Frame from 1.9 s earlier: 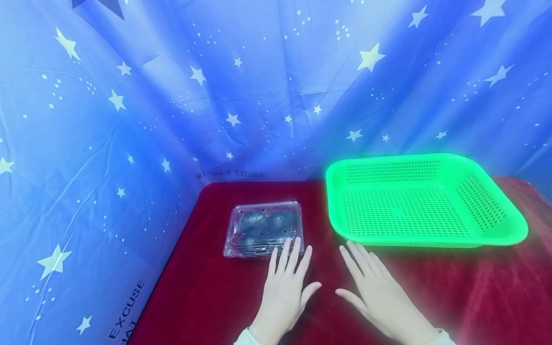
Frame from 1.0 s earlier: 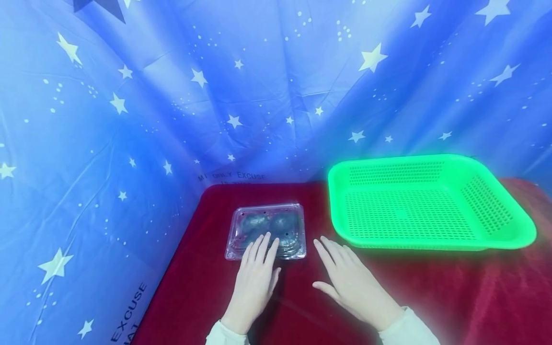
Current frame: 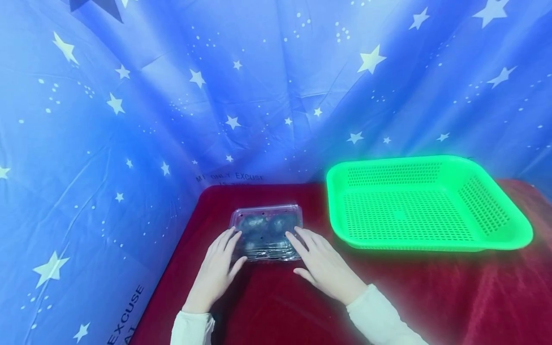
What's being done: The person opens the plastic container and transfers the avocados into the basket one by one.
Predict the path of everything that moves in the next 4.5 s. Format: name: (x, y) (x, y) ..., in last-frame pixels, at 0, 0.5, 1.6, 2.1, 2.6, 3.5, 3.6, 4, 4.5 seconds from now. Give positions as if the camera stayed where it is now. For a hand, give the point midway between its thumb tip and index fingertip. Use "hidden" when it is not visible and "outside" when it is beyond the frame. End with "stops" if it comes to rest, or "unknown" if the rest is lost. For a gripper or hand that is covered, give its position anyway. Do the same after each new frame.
right hand: (298, 255) (294, 253) (295, 250) (296, 250) (298, 247) (292, 244) stops

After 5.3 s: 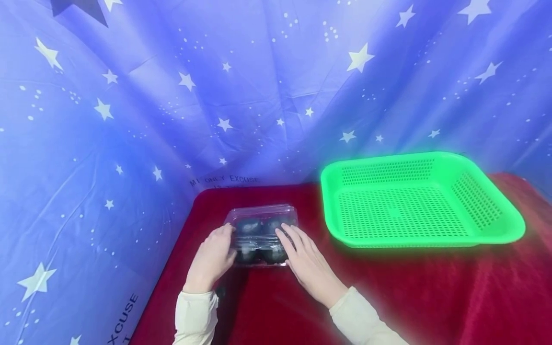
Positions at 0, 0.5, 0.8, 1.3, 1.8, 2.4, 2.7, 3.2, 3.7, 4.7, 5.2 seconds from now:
left hand: (239, 241) (233, 240) (233, 237) (233, 231) (228, 225) (222, 217) (221, 213) (222, 213) (225, 213) (230, 211) (231, 209)
right hand: (288, 248) (286, 247) (287, 238) (287, 227) (286, 218) (287, 210) (287, 208) (291, 204) (290, 199) (292, 200) (296, 207)

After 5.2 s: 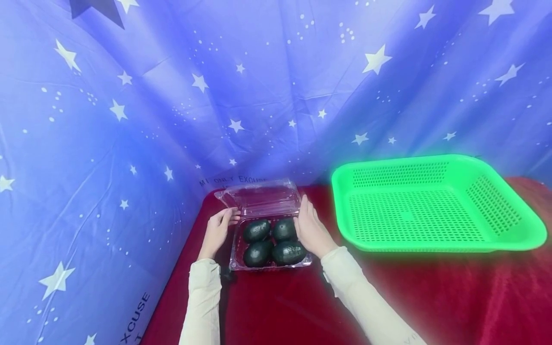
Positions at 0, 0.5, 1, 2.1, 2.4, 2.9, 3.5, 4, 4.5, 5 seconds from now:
left hand: (242, 209) (243, 209) (245, 210) (241, 229) (244, 233) stops
right hand: (307, 208) (309, 213) (310, 216) (291, 224) (289, 228) (286, 229) (285, 229) stops

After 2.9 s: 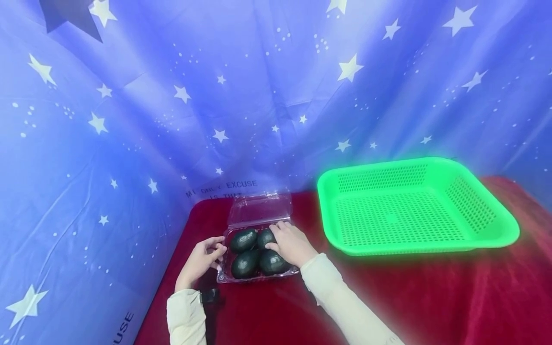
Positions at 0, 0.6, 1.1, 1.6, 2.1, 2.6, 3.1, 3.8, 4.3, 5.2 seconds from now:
dark green avocado: (270, 238) (270, 238) (269, 239) (268, 239) (267, 239) (267, 235) (268, 231) (278, 222) (290, 216) (318, 210)
right hand: (275, 238) (273, 238) (272, 238) (272, 240) (270, 239) (269, 235) (270, 230) (281, 222) (293, 213) (320, 209)

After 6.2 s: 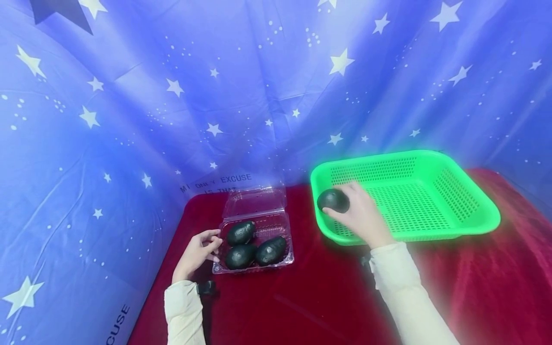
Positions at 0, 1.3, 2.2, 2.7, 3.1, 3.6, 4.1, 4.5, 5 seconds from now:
dark green avocado: (333, 201) (346, 210) (342, 217) (342, 219) (344, 225) stops
right hand: (336, 200) (352, 209) (351, 220) (353, 212) (348, 205) (330, 204) (309, 212) (298, 219) (283, 237)

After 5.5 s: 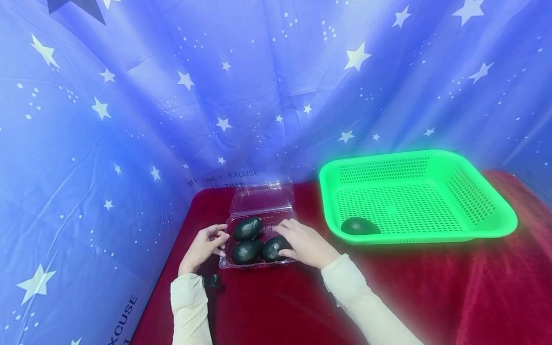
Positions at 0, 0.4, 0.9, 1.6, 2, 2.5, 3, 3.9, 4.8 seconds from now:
dark green avocado: (277, 248) (276, 249) (275, 249) (275, 249) (275, 249) (275, 244) (275, 240) (280, 230) (296, 216)
right hand: (283, 243) (278, 249) (278, 250) (278, 252) (278, 251) (278, 247) (278, 243) (283, 232) (299, 217)

